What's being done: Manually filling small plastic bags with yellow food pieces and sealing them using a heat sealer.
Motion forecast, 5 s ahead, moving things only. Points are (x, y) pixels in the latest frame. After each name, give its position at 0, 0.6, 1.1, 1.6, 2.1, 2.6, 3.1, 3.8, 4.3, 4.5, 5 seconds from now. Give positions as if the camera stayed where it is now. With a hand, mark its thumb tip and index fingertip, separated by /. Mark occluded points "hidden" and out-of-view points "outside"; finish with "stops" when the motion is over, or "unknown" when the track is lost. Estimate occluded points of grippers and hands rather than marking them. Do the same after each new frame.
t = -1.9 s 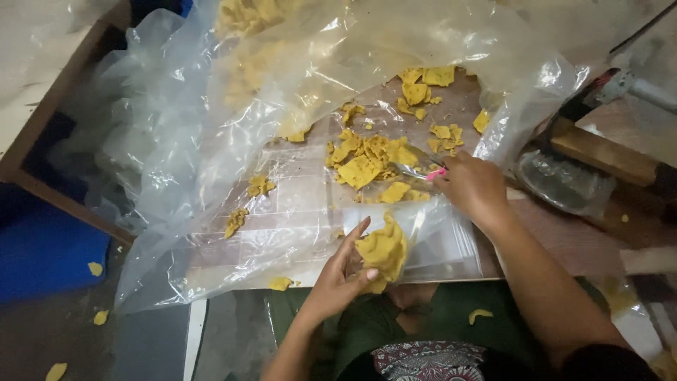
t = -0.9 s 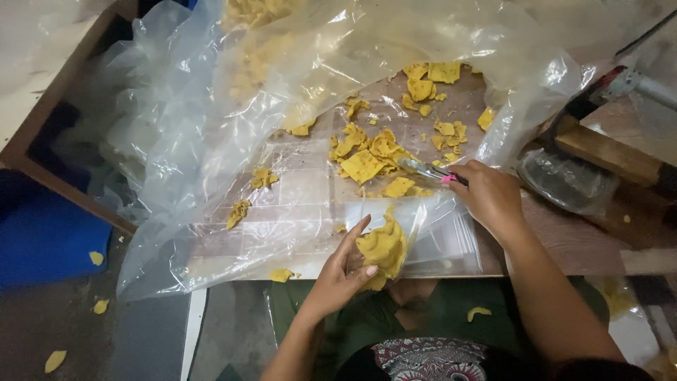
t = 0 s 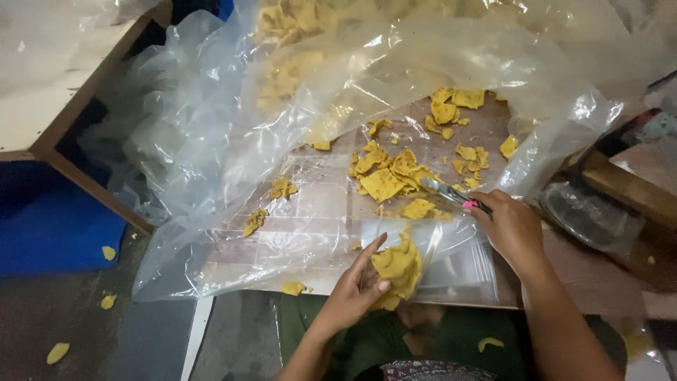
metal tongs with pink band: (456, 196) (458, 192) (487, 196) (509, 249) (492, 216) (479, 231) (482, 191) (523, 252) (554, 227) (540, 265) (578, 275)
small clear bag for yellow chips: (399, 269) (395, 267) (392, 260) (412, 274) (413, 252) (416, 265) (404, 245) (426, 281) (416, 252) (408, 250) (474, 286)
clump of yellow chips: (425, 177) (428, 172) (442, 170) (453, 250) (429, 219) (430, 241) (416, 210) hidden hidden hidden hidden
left hand: (388, 283)/(384, 237) (383, 278)/(381, 236) (378, 263)/(381, 226) (398, 285)/(406, 242) (398, 265)/(400, 227) (401, 278)/(403, 237) (383, 254)/(379, 218) (409, 284)/(422, 246) (390, 250)/(397, 225) (378, 237)/(394, 229) (458, 300)/(463, 246)
right hand: (474, 210)/(476, 196) (475, 208)/(477, 194) (503, 213)/(493, 194) (533, 254)/(511, 241) (532, 224)/(515, 205) (509, 238)/(499, 221) (501, 210)/(505, 186) (548, 260)/(522, 241) (577, 258)/(565, 221) (557, 285)/(556, 258) (501, 263)/(495, 260)

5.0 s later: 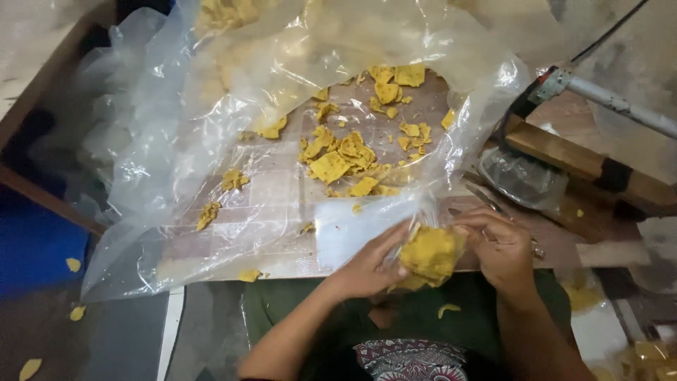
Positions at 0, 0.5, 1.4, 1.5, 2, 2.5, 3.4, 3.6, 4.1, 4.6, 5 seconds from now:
small clear bag for yellow chips: (428, 253) (410, 241) (516, 210) (528, 211) (582, 183) (585, 183) (437, 211) (449, 228) (432, 225) (449, 249) (517, 294)
left hand: (411, 267)/(416, 216) (392, 227)/(403, 213) (480, 190)/(490, 179) (511, 176)/(513, 167) (586, 115)/(584, 118) (592, 112)/(591, 119) (415, 175)/(416, 181) (431, 200)/(431, 201) (390, 210)/(377, 166) (458, 235)/(443, 212) (490, 264)/(499, 222)
right hand: (454, 229)/(448, 226) (453, 232)/(441, 226) (568, 216)/(572, 211) (598, 211)/(596, 206) outside outside (568, 193)/(552, 199) (483, 196)/(482, 207) (424, 252)/(443, 217) (448, 268)/(458, 238) (527, 322)/(548, 282)

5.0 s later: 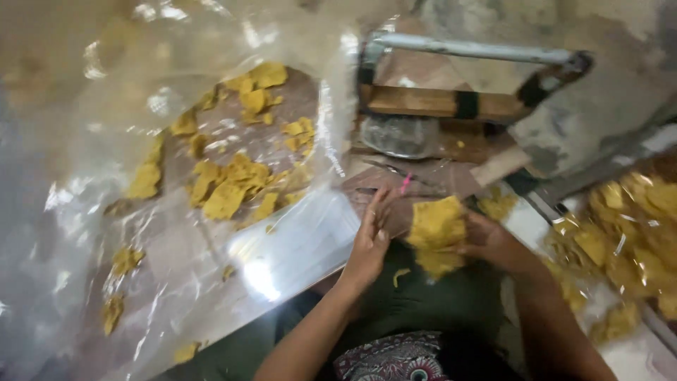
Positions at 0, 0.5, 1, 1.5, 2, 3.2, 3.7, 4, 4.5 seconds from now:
metal tongs with pink band: (402, 182) (402, 182) (402, 182) (402, 182) (402, 182) (403, 192) (252, 183) (256, 178) (255, 213)
small clear bag for yellow chips: (438, 235) outside hidden hidden hidden hidden hidden hidden hidden
small clear bag for yellow chips: hidden hidden (305, 242) (291, 244) (337, 267) (132, 309) (139, 271) (153, 256) (185, 231)
large square yellow chip: (223, 201) (223, 201) (223, 201) (223, 201) (223, 201) (223, 201) (223, 201) (214, 179) (210, 219)
left hand: (383, 232)/(384, 188) (392, 228)/(409, 208) (333, 262)/(330, 246) (314, 262)/(308, 238) (274, 266)/(290, 284) (121, 372)/(108, 357) (135, 262)/(128, 245) (152, 241)/(148, 227) (193, 222)/(186, 205)
right hand: (453, 255)/(456, 213) outside (372, 254)/(374, 249) (332, 233)/(332, 234) (373, 210)/(368, 208) (434, 202)/(433, 183) (279, 171)/(267, 165) (285, 168)/(279, 160) (290, 206)/(277, 196)

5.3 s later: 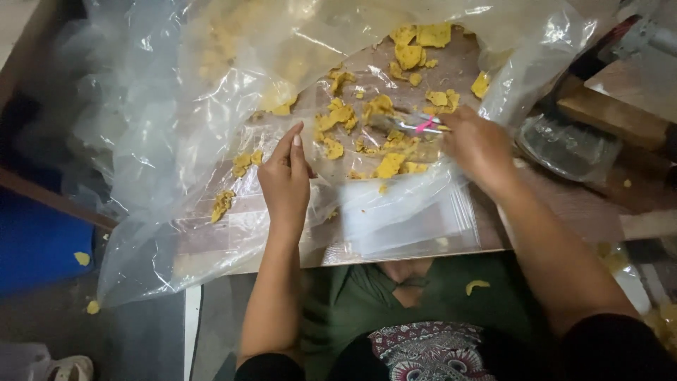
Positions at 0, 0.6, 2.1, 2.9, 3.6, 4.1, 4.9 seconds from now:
metal tongs with pink band: (411, 124) (405, 152) (447, 166) (437, 158) (425, 170) (434, 84) (464, 146)
small clear bag for yellow chips: (298, 169) (333, 140) (310, 149) (318, 150) (367, 176) (344, 174) (391, 218)
left hand: (295, 140)/(302, 125) (364, 144)/(366, 125) (319, 141)/(326, 122) (349, 148)/(347, 128) (363, 194)/(372, 133) (344, 179)/(314, 147) (393, 237)/(380, 185)
right hand: (449, 137)/(443, 120) (439, 160)/(430, 149) (479, 190)/(472, 166) (477, 180)/(467, 157) (464, 181)/(454, 156) (453, 106)/(463, 97) (508, 162)/(486, 138)

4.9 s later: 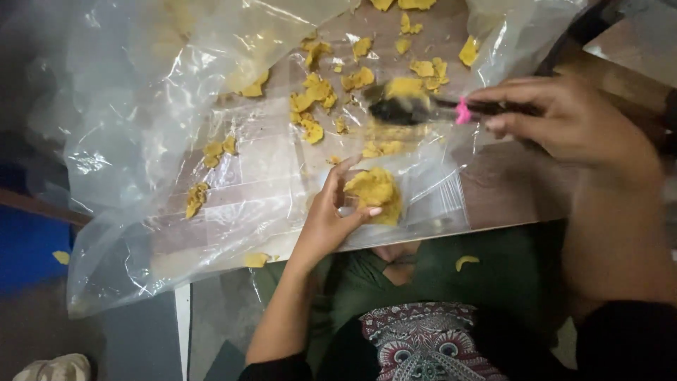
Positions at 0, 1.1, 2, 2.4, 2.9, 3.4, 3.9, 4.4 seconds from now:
metal tongs with pink band: (447, 109) (361, 81) (514, 149) (523, 177) (557, 208) (532, 205) (556, 206) (579, 227)
small clear bag for yellow chips: (373, 195) (323, 210) (372, 211) (398, 213) (397, 224) (420, 239) (434, 245) (440, 245)
folded yellow chip: hidden hidden (421, 159) (473, 186) (508, 197) (508, 197) (519, 194) (459, 235)
left hand: (377, 215)/(360, 159) (329, 251)/(295, 201) (370, 252)/(353, 197) (401, 247)/(383, 194) (397, 256)/(376, 225) (415, 272)/(396, 222) (426, 274)/(413, 228) (416, 270)/(413, 226)
right hand: (496, 124)/(471, 99) (390, 92)/(385, 67) (571, 141)/(547, 119) (569, 160)/(544, 154) (611, 226)/(592, 194) (565, 223)/(559, 195) (596, 223)/(584, 198) (638, 246)/(609, 206)

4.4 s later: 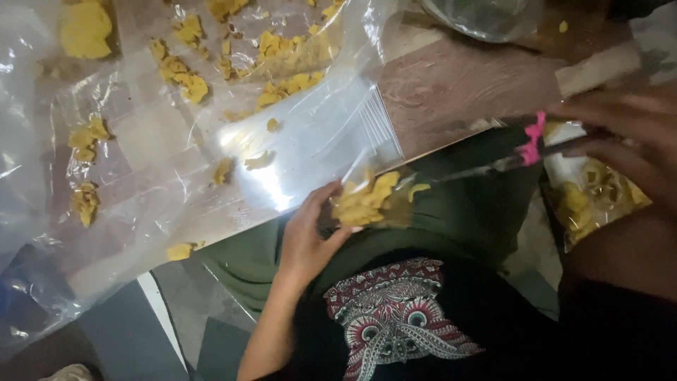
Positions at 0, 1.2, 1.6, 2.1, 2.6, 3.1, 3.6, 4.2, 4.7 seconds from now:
metal tongs with pink band: (513, 146) (533, 156) (483, 107) (442, 104) stops
small clear bag for yellow chips: (369, 198) (368, 208) (369, 205) (379, 206) (414, 185) (434, 155) (475, 108) outside outside
thin curved yellow chip: (418, 189) (432, 188) hidden hidden hidden hidden hidden hidden hidden
left hand: (350, 231)/(335, 184) (352, 243)/(337, 196) (360, 245)/(340, 197) (389, 252)/(371, 174) (398, 175)/(397, 150) (397, 125)/(410, 113) (452, 88)/(473, 47) outside outside
right hand: (576, 156)/(544, 115) (590, 164)/(567, 137) (526, 134)/(531, 90) (403, 197)/(395, 188) (454, 156)/(448, 142) (511, 98)/(506, 97) (558, 81)/(557, 64) outside outside

